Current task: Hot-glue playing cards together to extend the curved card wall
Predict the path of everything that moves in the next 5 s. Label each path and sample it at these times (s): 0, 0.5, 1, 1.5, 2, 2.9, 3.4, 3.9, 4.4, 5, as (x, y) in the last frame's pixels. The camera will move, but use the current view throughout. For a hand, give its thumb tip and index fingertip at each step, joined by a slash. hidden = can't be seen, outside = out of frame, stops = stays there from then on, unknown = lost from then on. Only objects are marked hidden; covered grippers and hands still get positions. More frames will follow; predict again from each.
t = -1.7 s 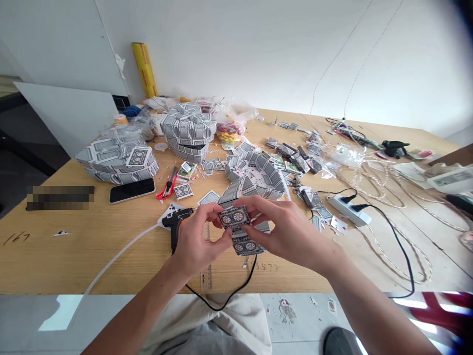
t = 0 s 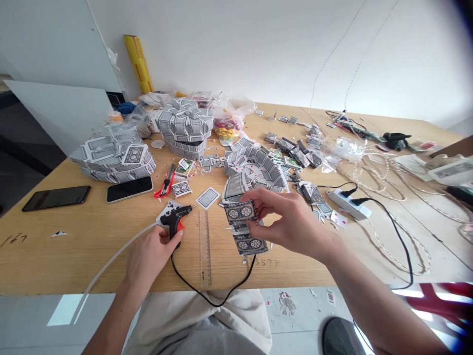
curved playing-card wall: (242, 195) (239, 197) (235, 197) (235, 197) (235, 197) (234, 197) (234, 198) (232, 198) stops
black hot glue gun: (174, 218) (166, 218) (165, 222) (160, 224) (161, 225) (161, 227) (160, 232) (161, 248) (174, 242) (180, 243)
overlapping pair of face-up cards: (167, 210) (156, 207) (159, 207) (158, 210) (161, 209) (140, 209) (129, 209) stops
left hand: (180, 232)/(168, 241) (172, 235)/(171, 233) (169, 220)/(170, 235) (167, 229)/(152, 232) (167, 233)/(157, 234) (167, 235)/(163, 242) (167, 243)/(161, 251) (171, 256)/(175, 263) (187, 256)/(189, 260) (191, 253)/(191, 251)
right hand: (253, 221)/(241, 205) (251, 227)/(236, 215) (247, 228)/(234, 215) (246, 229)/(234, 217) (247, 230)/(234, 219) (247, 230)/(234, 218) (249, 232)/(236, 218) (246, 233)/(233, 220) (244, 237)/(232, 227) (246, 242)/(229, 230)

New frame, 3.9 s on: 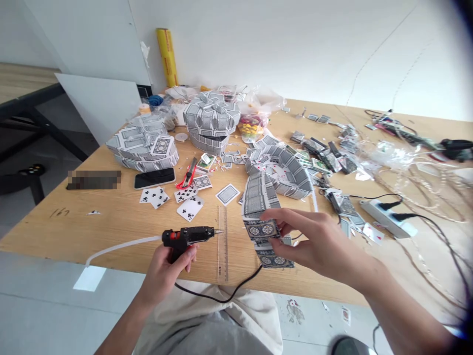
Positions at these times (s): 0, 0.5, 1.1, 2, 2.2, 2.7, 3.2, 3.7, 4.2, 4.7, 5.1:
curved playing-card wall: (261, 197) (259, 200) (259, 200) (258, 200) (258, 201) (258, 200) (258, 201) (256, 200) (254, 200) (261, 226) (254, 224)
black hot glue gun: (184, 238) (199, 234) (204, 237) (207, 233) (208, 234) (207, 234) (204, 234) (201, 234) (203, 237) (186, 240) (205, 247)
left hand: (194, 247)/(195, 254) (210, 249)/(210, 254) (214, 247)/(212, 245) (214, 242)/(214, 240) (214, 242)/(213, 243) (213, 242)/(212, 245) (210, 241)/(211, 241) (207, 243)/(204, 245) (205, 244)/(203, 245) (201, 248)/(201, 247) (208, 252)/(209, 242)
right hand: (274, 236)/(261, 220) (274, 239)/(260, 228) (273, 245)/(255, 230) (273, 240)/(255, 228) (272, 240)/(256, 229) (272, 241)/(257, 228) (272, 241)/(258, 230) (272, 240)/(255, 231) (271, 245)/(250, 233) (256, 220)/(240, 206) (243, 208)/(232, 194)

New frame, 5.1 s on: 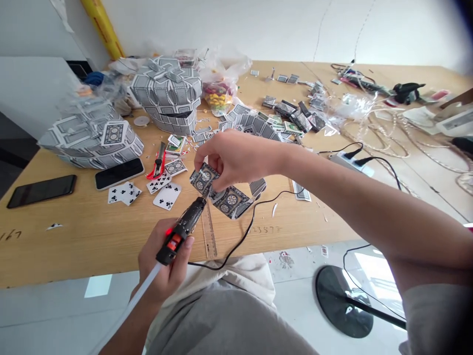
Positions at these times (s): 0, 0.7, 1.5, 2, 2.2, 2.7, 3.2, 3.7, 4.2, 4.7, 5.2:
curved playing-card wall: (228, 197) (227, 196) (228, 196) (228, 196) (228, 196) (228, 195) (227, 196) (229, 198) (221, 176) (216, 172) (218, 173)
black hot glue gun: (181, 232) (191, 227) (193, 229) (193, 229) (194, 230) (194, 234) (196, 233) (174, 240) (162, 219) (176, 213) (173, 214)
left hand: (186, 236)/(185, 226) (195, 233)/(191, 224) (198, 233)/(192, 225) (198, 234)/(193, 226) (197, 235)/(192, 226) (196, 239)/(194, 228) (196, 242)/(195, 231) (183, 244)/(180, 237) (168, 224)/(176, 227) (183, 219)/(191, 226) (180, 218)/(187, 229)
right hand: (214, 184)/(201, 172) (216, 184)/(199, 171) (215, 182)/(200, 171) (216, 182)/(200, 171) (216, 182)/(201, 170) (216, 181)/(199, 170) (215, 183)/(198, 172) (217, 185)/(200, 173) (240, 202)/(219, 198) stops

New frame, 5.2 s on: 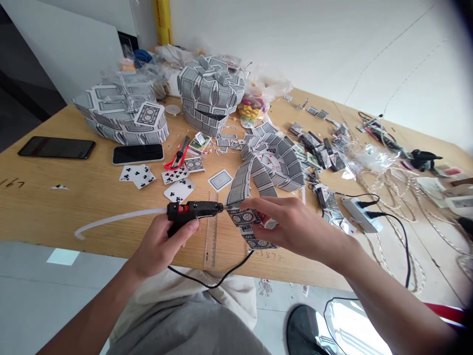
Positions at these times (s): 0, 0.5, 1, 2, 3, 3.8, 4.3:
curved playing-card wall: (246, 185) (247, 184) (247, 185) (255, 217) stops
black hot glue gun: (189, 213) (187, 211) (192, 212) (201, 241) (211, 237) (207, 239) (202, 236)
left hand: (198, 220)/(196, 232) (193, 219)/(192, 230) (200, 221)/(198, 231) (203, 247)/(205, 238) (202, 241)/(210, 231) (202, 245)/(208, 234) (201, 242)/(204, 236)
right hand: (258, 221)/(240, 210) (257, 221)/(240, 209) (256, 221)/(237, 210) (253, 211)/(235, 197) (244, 199)/(228, 185) stops

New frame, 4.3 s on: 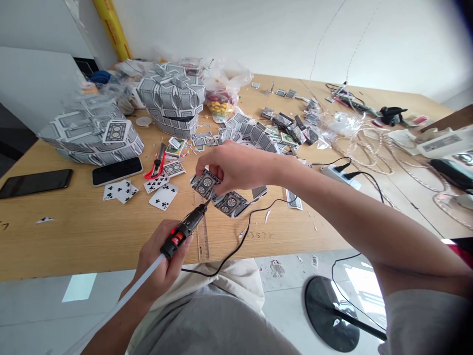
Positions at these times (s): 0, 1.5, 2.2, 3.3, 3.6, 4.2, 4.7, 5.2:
curved playing-card wall: (227, 200) (230, 201) (228, 199) (216, 176) (218, 175) stops
black hot glue gun: (183, 231) (153, 221) (155, 225) (157, 216) (152, 220) stops
left hand: (184, 236)/(186, 231) (161, 226)/(170, 229) (159, 228)/(170, 230) (165, 219)/(175, 224) (159, 221)/(169, 228) (157, 222)/(164, 226) stops
right hand: (218, 190)/(199, 178) (221, 190)/(202, 179) (226, 192)/(207, 182) (231, 198)/(216, 192) stops

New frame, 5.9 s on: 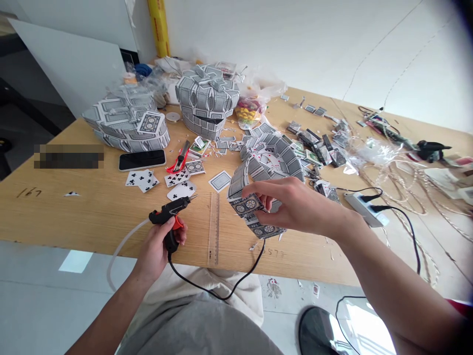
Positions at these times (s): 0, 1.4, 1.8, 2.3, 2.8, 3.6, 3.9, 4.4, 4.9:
black hot glue gun: (169, 215) (187, 224) (186, 222) (180, 215) (182, 220) (182, 221) (177, 218) (179, 221) (183, 227)
left hand: (178, 217)/(182, 225) (193, 229)/(196, 240) (165, 214)/(195, 235) (170, 207)/(178, 232) (156, 205)/(188, 228) (171, 209)/(169, 207) (152, 206)/(156, 209) (158, 207)/(158, 213) (166, 212)/(164, 215)

